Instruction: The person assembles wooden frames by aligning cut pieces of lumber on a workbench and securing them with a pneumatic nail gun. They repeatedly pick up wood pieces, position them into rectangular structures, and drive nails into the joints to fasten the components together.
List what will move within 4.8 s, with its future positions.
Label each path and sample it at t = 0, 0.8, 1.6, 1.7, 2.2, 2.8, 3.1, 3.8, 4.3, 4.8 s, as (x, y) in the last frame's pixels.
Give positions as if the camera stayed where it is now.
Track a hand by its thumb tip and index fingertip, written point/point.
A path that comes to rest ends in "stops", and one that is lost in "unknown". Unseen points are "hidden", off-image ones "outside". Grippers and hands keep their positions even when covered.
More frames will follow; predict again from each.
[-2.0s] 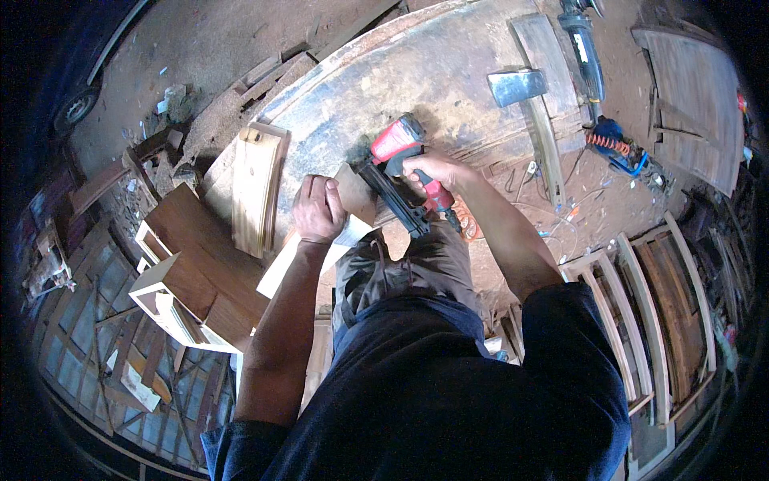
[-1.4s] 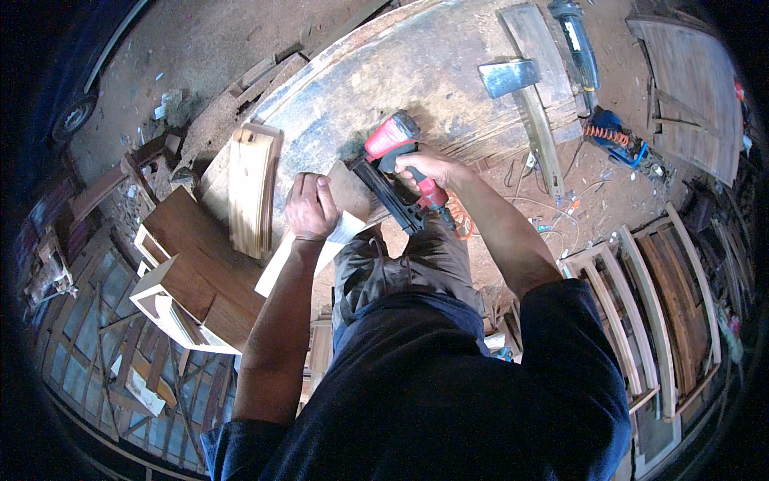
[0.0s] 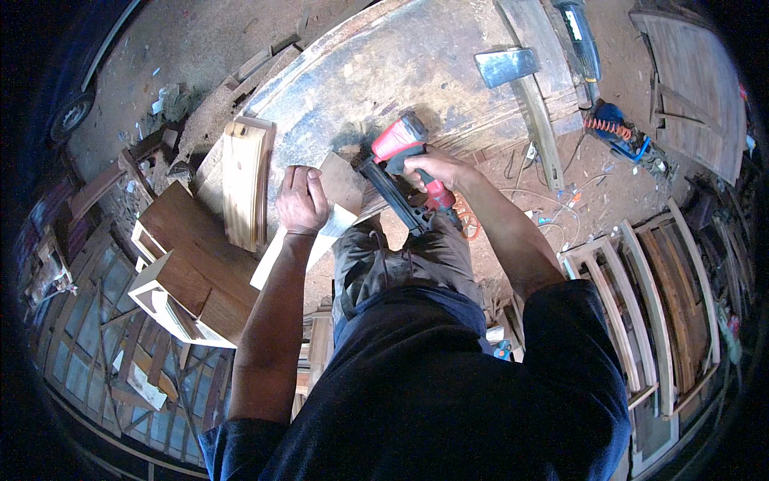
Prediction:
red pneumatic nail gun: (398, 144) (403, 148) (416, 153) (431, 158) (453, 154) (416, 130) stops
small wooden drawer box: (315, 221) (315, 222) (316, 225) (314, 225) (324, 214) (265, 200) (246, 245) (246, 268) (258, 280) (263, 267)
hatchet with wooden handle: (523, 87) (523, 87) (523, 87) (523, 87) (523, 87) (523, 87) (523, 87) (494, 180) (345, 341) (299, 298)
left hand: (311, 172)/(315, 174) (309, 171)/(314, 173) (309, 170)/(314, 170) (310, 169)/(314, 168) (309, 192)/(306, 194) (180, 187)/(217, 176) (170, 241)/(209, 207) (226, 258)/(229, 216) (233, 266)/(236, 235) (230, 251)/(232, 217)
right hand: (405, 170)/(411, 174) (408, 172)/(416, 176) (420, 173)/(426, 177) (436, 179)/(439, 184) (453, 171)/(464, 152) (527, 117)/(550, 99) (516, 116)/(546, 102) (458, 232)/(458, 211) (370, 368)/(403, 335) (335, 353)/(380, 314)

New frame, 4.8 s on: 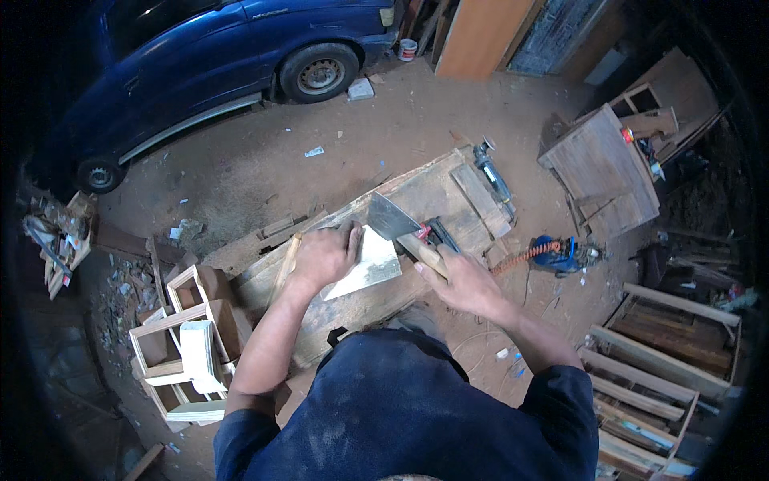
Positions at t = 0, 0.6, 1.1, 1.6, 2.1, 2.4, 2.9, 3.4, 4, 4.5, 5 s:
red pneumatic nail gun: (427, 234) (427, 234) (427, 234) (427, 234) (427, 234) (427, 234) (427, 234) (417, 240) (441, 214) (426, 212) (423, 220)
small wooden drawer box: (361, 262) (369, 256) (376, 254) (370, 256) (378, 252) (378, 252) (371, 253) (363, 254) (336, 235) stops
hatchet with wooden handle: (406, 234) (447, 236) (435, 254) (426, 271) (424, 266) (427, 261) (445, 236) (477, 218) stops
left hand: (358, 233)/(350, 231) (391, 273)/(365, 238) (366, 238)/(352, 221) (354, 246)/(346, 232) (375, 230)/(365, 220) (376, 230)/(368, 218) (338, 242)/(322, 220) (333, 240)/(302, 231) (312, 213)/(288, 205) (317, 201)/(291, 199) (318, 203)/(293, 201)
right hand: (422, 270)/(437, 261) (446, 262)/(454, 267) (432, 281)/(432, 276) (405, 301)/(401, 298) (400, 292)/(398, 291) (400, 290)/(398, 293) (440, 258)/(445, 259) (422, 269)/(430, 239) (438, 247)/(440, 248) (427, 248)/(415, 245) (426, 257)/(408, 250)

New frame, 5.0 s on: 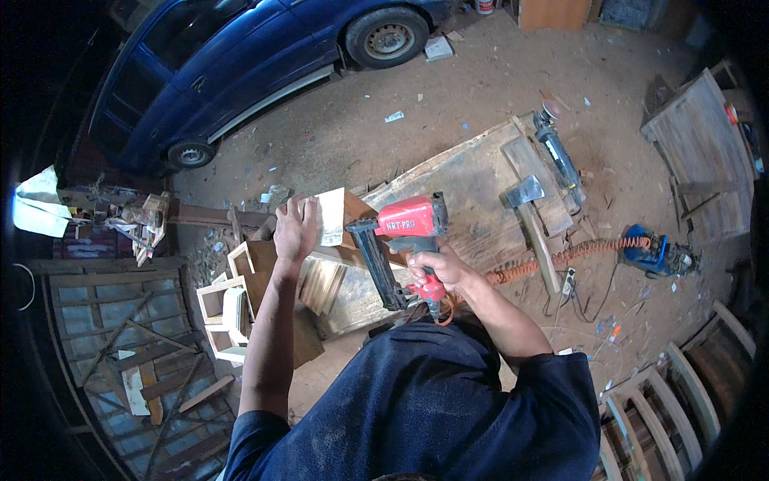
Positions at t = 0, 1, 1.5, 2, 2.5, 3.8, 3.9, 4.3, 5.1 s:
red pneumatic nail gun: (407, 222) (409, 211) (410, 207) (409, 202) (487, 230) (412, 270) (411, 268) (419, 263) (415, 248)
small wooden drawer box: (339, 226) (338, 232) (339, 233) (336, 234) (353, 237) (382, 192) (382, 190) (376, 191) (373, 190)
left hand: (312, 201)/(299, 196) (310, 208)/(297, 201) (310, 211)/(298, 205) (313, 213)/(298, 207) (329, 189)/(328, 203) (346, 176)/(365, 171) stops
right hand: (413, 261)/(396, 251) (411, 252)/(397, 242) (412, 246)/(396, 236) (413, 242)/(397, 233) (478, 264)/(468, 250) (407, 295)/(416, 269) (406, 293)/(415, 268) (412, 286)/(423, 258) (410, 273)/(417, 253)

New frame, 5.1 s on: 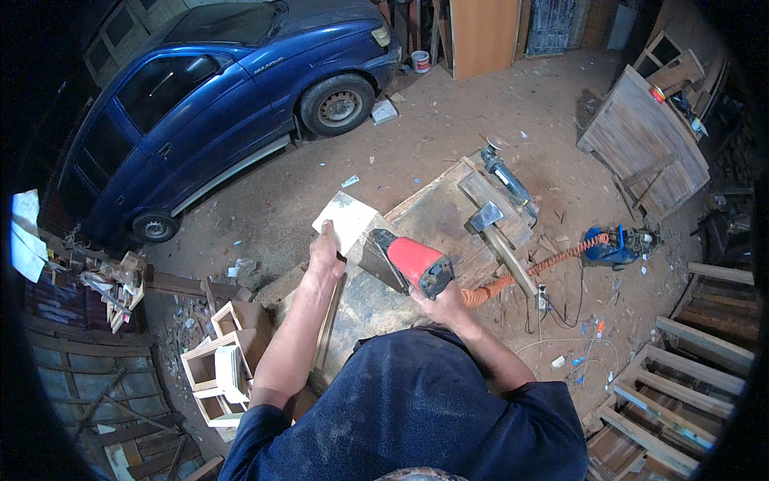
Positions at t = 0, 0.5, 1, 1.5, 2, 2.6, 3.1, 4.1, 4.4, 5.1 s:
red pneumatic nail gun: (413, 261) (413, 259) (411, 256) (412, 297) (409, 281) (413, 285) (422, 291) (474, 277) (463, 310) (464, 268)
small wooden drawer box: (358, 232) (356, 232) (356, 232) (360, 249) (357, 244) (359, 244) (363, 245) (382, 258) (384, 256) (375, 255)
left hand: (328, 221)/(343, 218) (325, 222)/(342, 219) (326, 224)/(342, 221) (323, 241)/(337, 240) (322, 231)/(338, 230) (324, 231)/(339, 228) (329, 230)/(339, 235) (351, 238)/(361, 247) (349, 239)/(360, 248) (341, 233)/(345, 244)
right hand: (410, 289)/(413, 270) (407, 286)/(410, 267) (407, 284)/(410, 265) (421, 321)/(418, 290) (407, 311)/(407, 292) (410, 315)/(412, 292) (416, 323)/(418, 301) (479, 311)/(468, 296) (464, 328)/(469, 298) (472, 301)/(464, 289)

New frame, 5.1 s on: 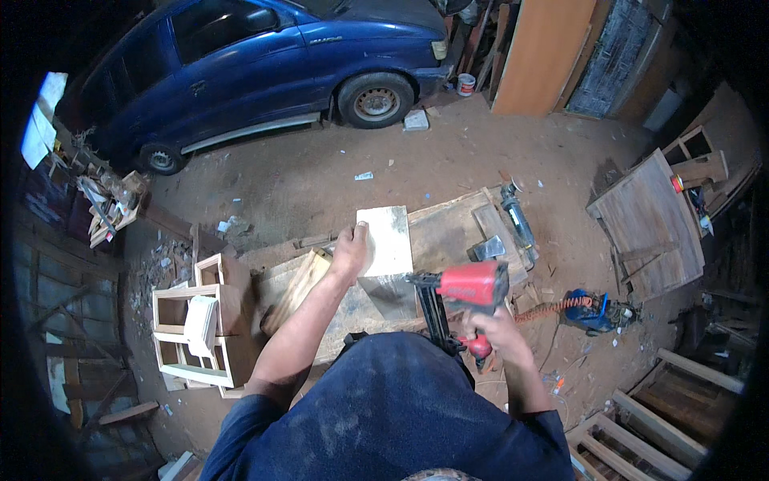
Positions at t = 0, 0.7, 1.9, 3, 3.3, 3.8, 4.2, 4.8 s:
red pneumatic nail gun: (467, 287) (449, 271) (424, 312) (434, 263) (446, 270) (490, 287) (526, 245) (519, 248)
small wooden drawer box: (384, 251) (374, 243) (376, 244) (383, 240) (387, 242) (387, 266) (399, 286) (350, 277)
left hand: (361, 220)/(359, 232) (351, 209)/(345, 220) (356, 208)/(350, 221) (368, 239)/(375, 245) (389, 205)/(378, 215) (417, 244)/(406, 259) (411, 261)/(399, 270) (372, 242)/(359, 252)
right hand: (467, 319)/(461, 306) (445, 302)/(443, 295) (444, 329)/(443, 292) (422, 283)/(435, 262) (433, 293)/(439, 275) (478, 321)/(479, 310) (505, 262)/(510, 258) (511, 271)/(496, 255)

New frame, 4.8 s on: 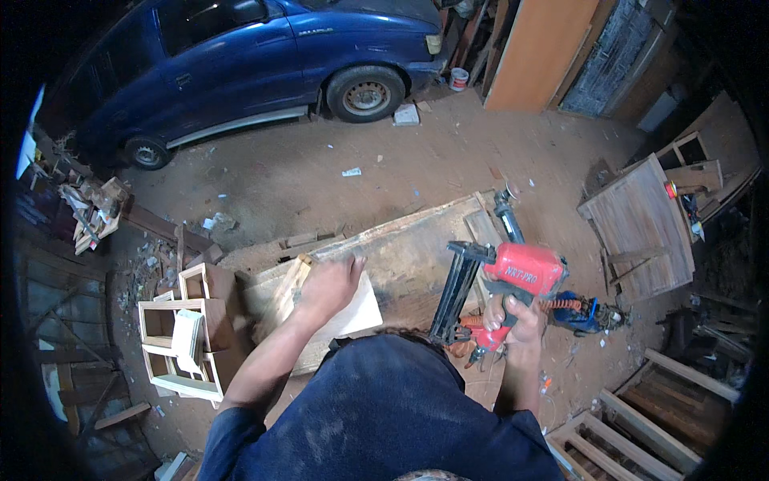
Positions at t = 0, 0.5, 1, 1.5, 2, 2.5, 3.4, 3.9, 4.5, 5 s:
red pneumatic nail gun: (519, 274) (488, 263) (473, 257) (448, 255) (439, 259) (445, 257) (386, 261) (205, 312) (205, 323) (280, 234)
small wooden drawer box: (340, 302) (292, 325) stops
left hand: (362, 261)/(348, 270) (319, 266)/(313, 267) (297, 266)/(305, 262) (326, 270)/(319, 257) (334, 254)/(341, 257) (331, 248)/(349, 252) (269, 265)/(279, 260) (190, 340)/(201, 312) (176, 372)/(183, 320) (199, 298)/(199, 274)
right hand: (509, 300)/(494, 280) (482, 294)/(463, 269) (466, 292)/(451, 270) (441, 286)/(433, 285) (436, 292)/(419, 286) (444, 290)/(427, 290) (382, 299)/(369, 293) (227, 366)/(204, 328) (225, 366)/(215, 346) (301, 260)/(272, 281)

